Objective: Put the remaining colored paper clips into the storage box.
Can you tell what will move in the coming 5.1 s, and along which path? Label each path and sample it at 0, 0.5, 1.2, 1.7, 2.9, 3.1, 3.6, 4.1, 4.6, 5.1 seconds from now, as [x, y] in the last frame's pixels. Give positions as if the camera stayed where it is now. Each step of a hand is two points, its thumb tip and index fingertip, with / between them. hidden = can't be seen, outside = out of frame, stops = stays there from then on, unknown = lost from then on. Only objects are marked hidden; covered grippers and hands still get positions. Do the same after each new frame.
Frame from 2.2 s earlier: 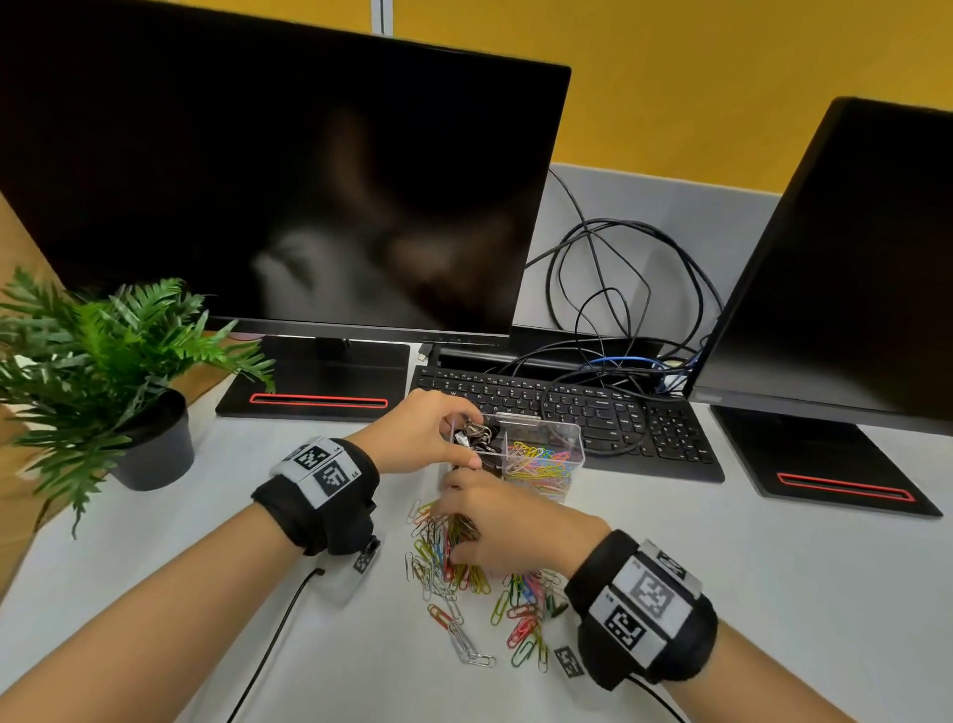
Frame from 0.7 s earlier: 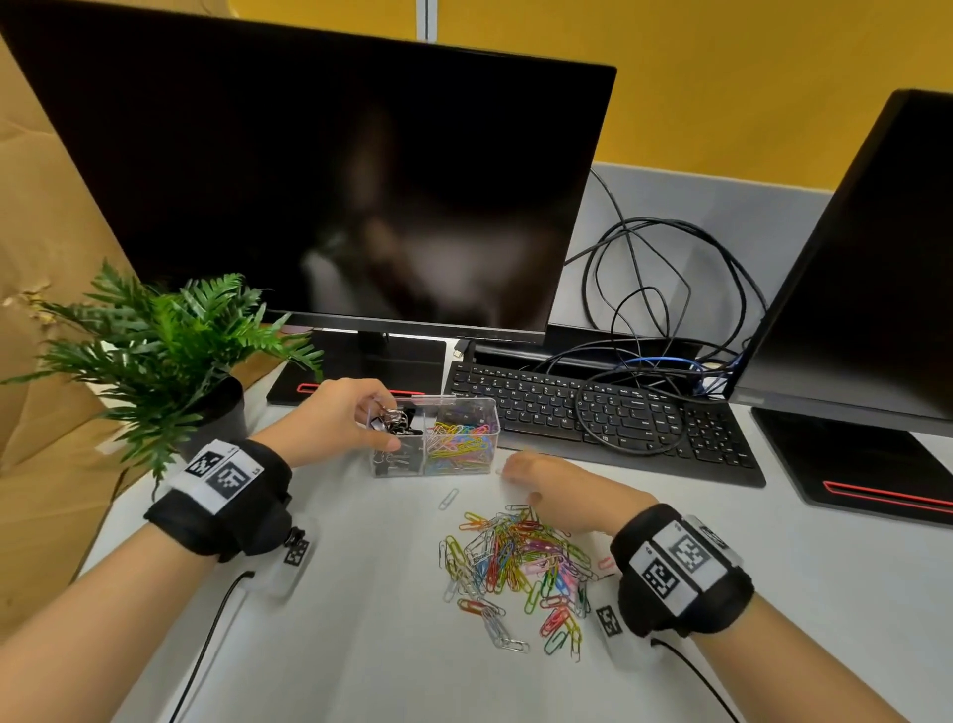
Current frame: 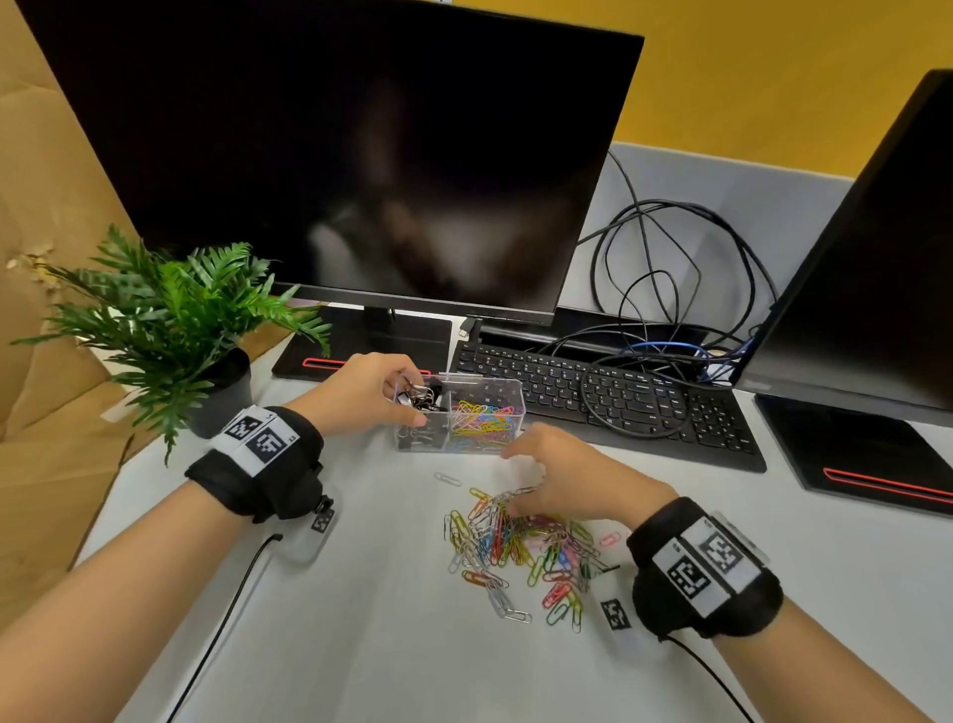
clear plastic storage box: [460, 414] [469, 417] [479, 420] stops
left hand: [428, 421]/[423, 388] [437, 421]/[433, 387] [449, 424]/[446, 391] [450, 422]/[447, 389] [448, 425]/[443, 389] [448, 425]/[445, 389] [442, 433]/[443, 394] stops
right hand: [506, 508]/[500, 451] [527, 512]/[520, 498] [537, 394]/[530, 392] [514, 391]/[503, 391] [522, 563]/[528, 483] [519, 542]/[514, 504] [541, 497]/[531, 487] [524, 400]/[513, 390] [503, 406]/[491, 402] [609, 494]/[597, 468]

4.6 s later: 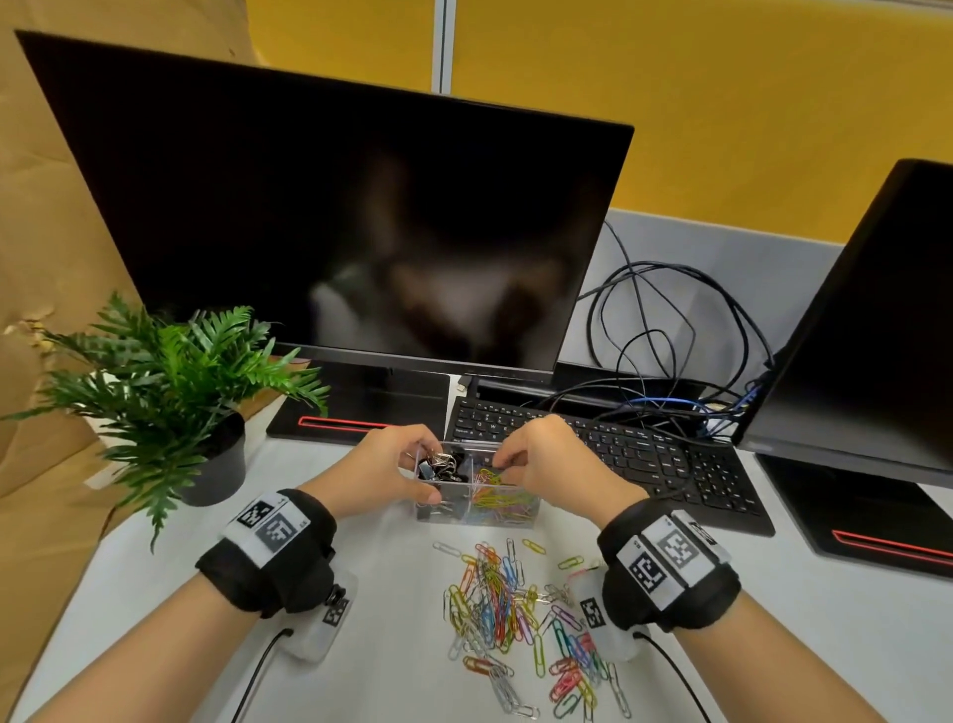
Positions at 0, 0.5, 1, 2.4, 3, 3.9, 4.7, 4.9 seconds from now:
bunch of colored paper clips: [521, 616] [526, 620] [522, 617] [508, 606] [498, 596] stops
right hand: [504, 471]/[492, 466] [616, 565]/[602, 534] [575, 618]/[585, 568] outside/[605, 645] [525, 652]/[527, 545] [539, 547]/[539, 540] [535, 461]/[528, 462] [588, 502]/[577, 521]

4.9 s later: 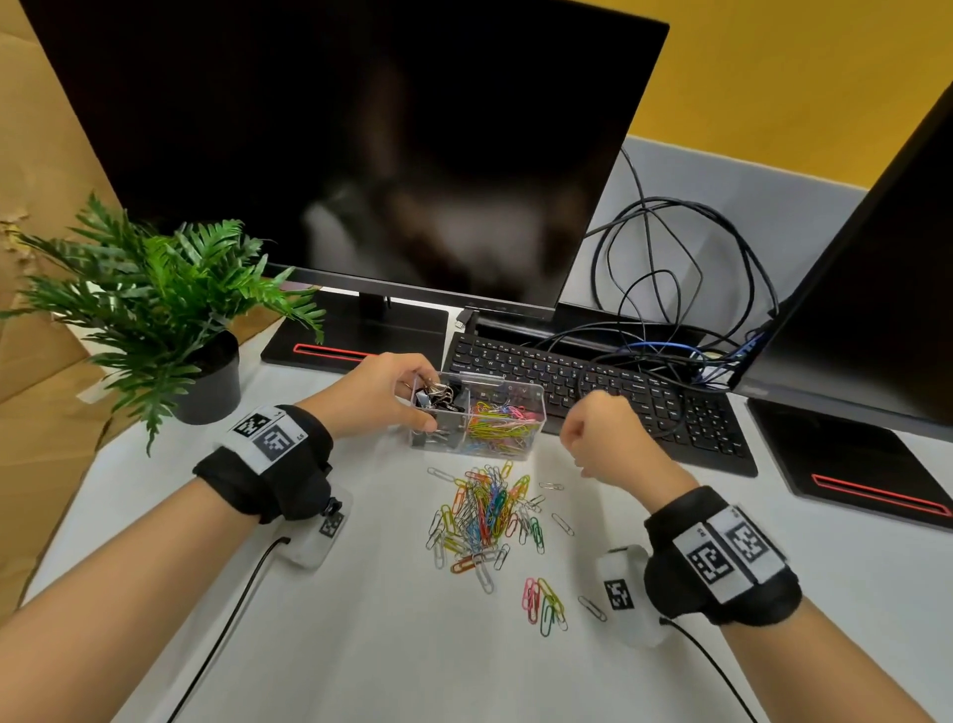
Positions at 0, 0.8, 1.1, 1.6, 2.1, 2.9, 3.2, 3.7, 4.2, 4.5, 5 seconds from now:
right hand: [582, 436]/[570, 452] [498, 517]/[492, 488] [521, 497]/[507, 494] [530, 412]/[523, 405] [515, 390]/[504, 385] [553, 522]/[551, 527] [615, 628]/[628, 607] [550, 640]/[589, 597] [510, 533]/[534, 476] [501, 543]/[500, 484] [528, 500]/[511, 506]

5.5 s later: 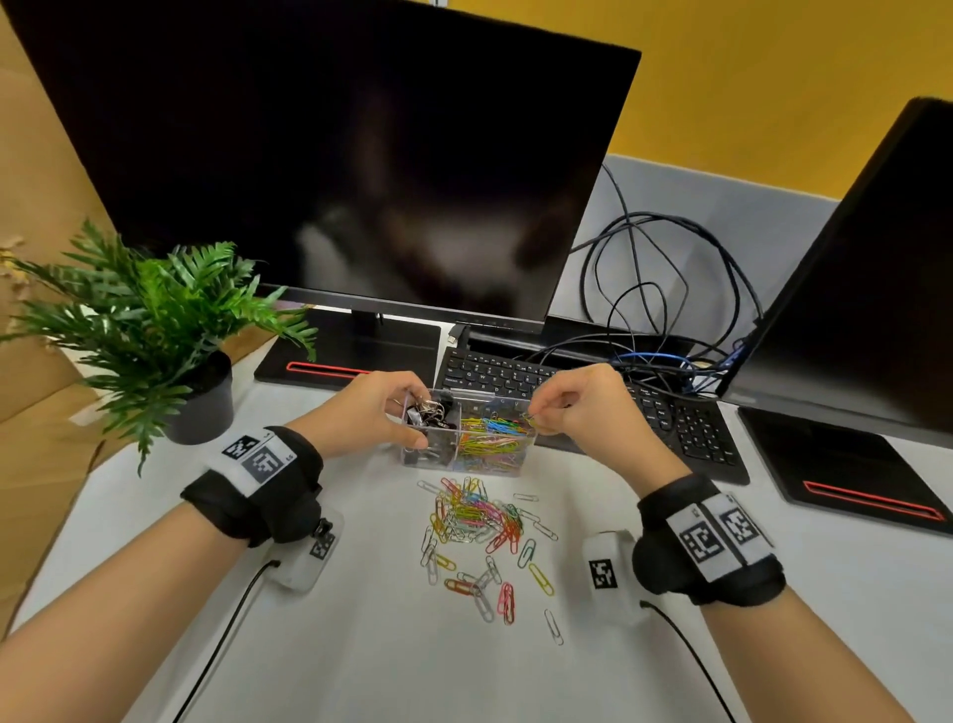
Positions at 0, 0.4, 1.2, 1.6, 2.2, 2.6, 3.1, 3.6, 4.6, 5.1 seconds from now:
right hand: [543, 418]/[533, 418] [506, 406]/[493, 409] [488, 516]/[451, 519] [478, 551]/[461, 500] [499, 497]/[489, 497] [515, 429]/[509, 424] [506, 400]/[495, 398] [572, 411]/[552, 419] [516, 575]/[557, 541] [493, 555]/[538, 517]

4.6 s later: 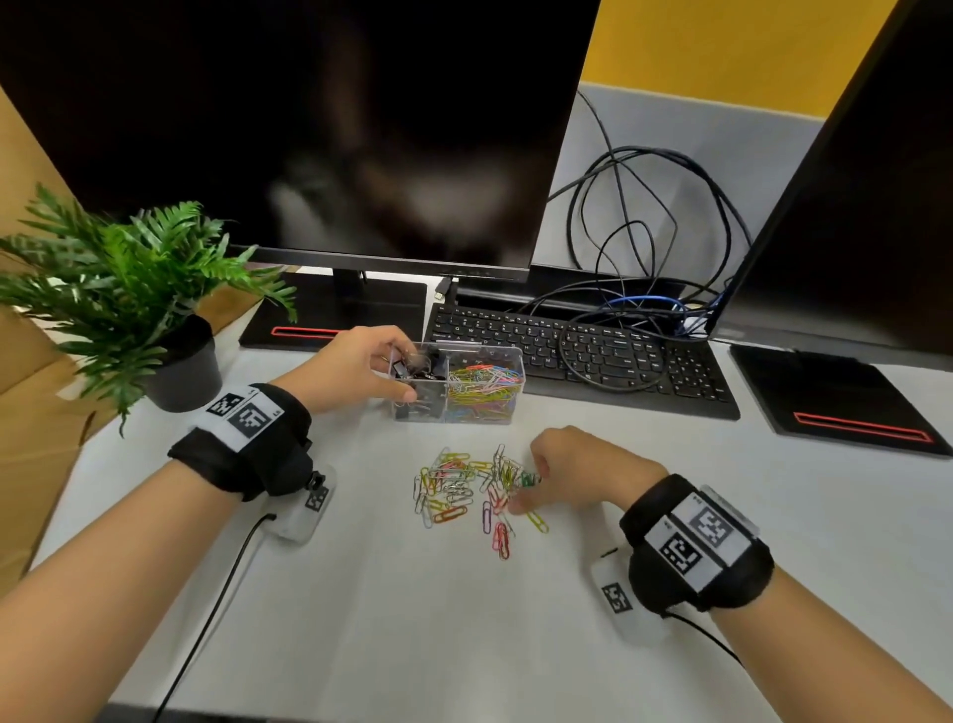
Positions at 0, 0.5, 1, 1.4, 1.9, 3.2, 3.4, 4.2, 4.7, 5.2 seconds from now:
bunch of colored paper clips: [476, 489] [471, 488] [466, 488] [457, 482] [462, 482] [465, 477] [465, 479] [465, 479] [473, 483] [490, 485]
left hand: [419, 397]/[419, 359] [418, 395]/[419, 357] [418, 397]/[420, 359] [418, 396]/[418, 359] [417, 398]/[419, 361] [418, 399]/[418, 361] [418, 397]/[419, 360] [414, 386]/[390, 344] [443, 487]/[450, 442] [474, 520]/[484, 429]
right hand: [509, 515]/[548, 481] [486, 497]/[528, 459] [465, 480]/[484, 447] [451, 488]/[450, 448] [493, 450]/[472, 461] [515, 368]/[488, 371] [510, 379]/[477, 377] [574, 380]/[538, 351] [551, 488]/[546, 446] [523, 475]/[491, 460]

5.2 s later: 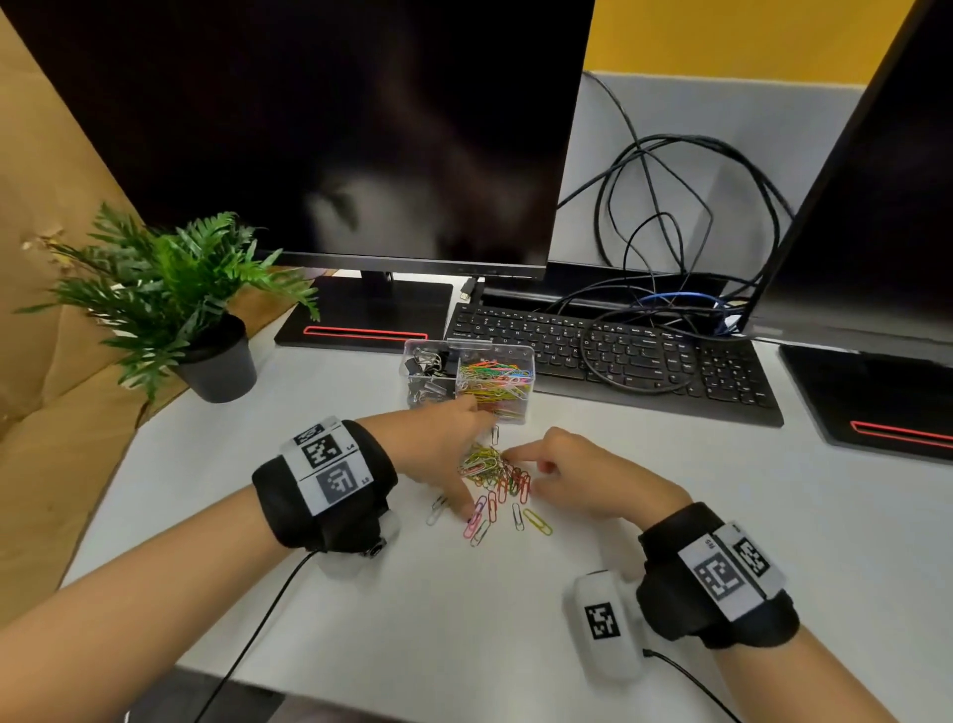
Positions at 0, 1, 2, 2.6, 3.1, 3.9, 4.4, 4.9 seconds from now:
bunch of colored paper clips: [494, 483] [499, 491] [498, 493] [498, 495] [511, 498] [495, 492] [500, 488] [521, 484]
left hand: [475, 517]/[494, 427] [506, 457]/[509, 439] [495, 361]/[502, 360] [488, 496]/[521, 431] [501, 538]/[530, 459] [430, 506]/[437, 470] [472, 507]/[507, 436] [503, 492]/[534, 465]
right hand: [528, 474]/[497, 458] [527, 507]/[510, 465] [521, 499]/[512, 461] [538, 489]/[534, 454] [544, 488]/[539, 457] [546, 492]/[553, 500] [532, 486]/[518, 461] [565, 467]/[559, 448]

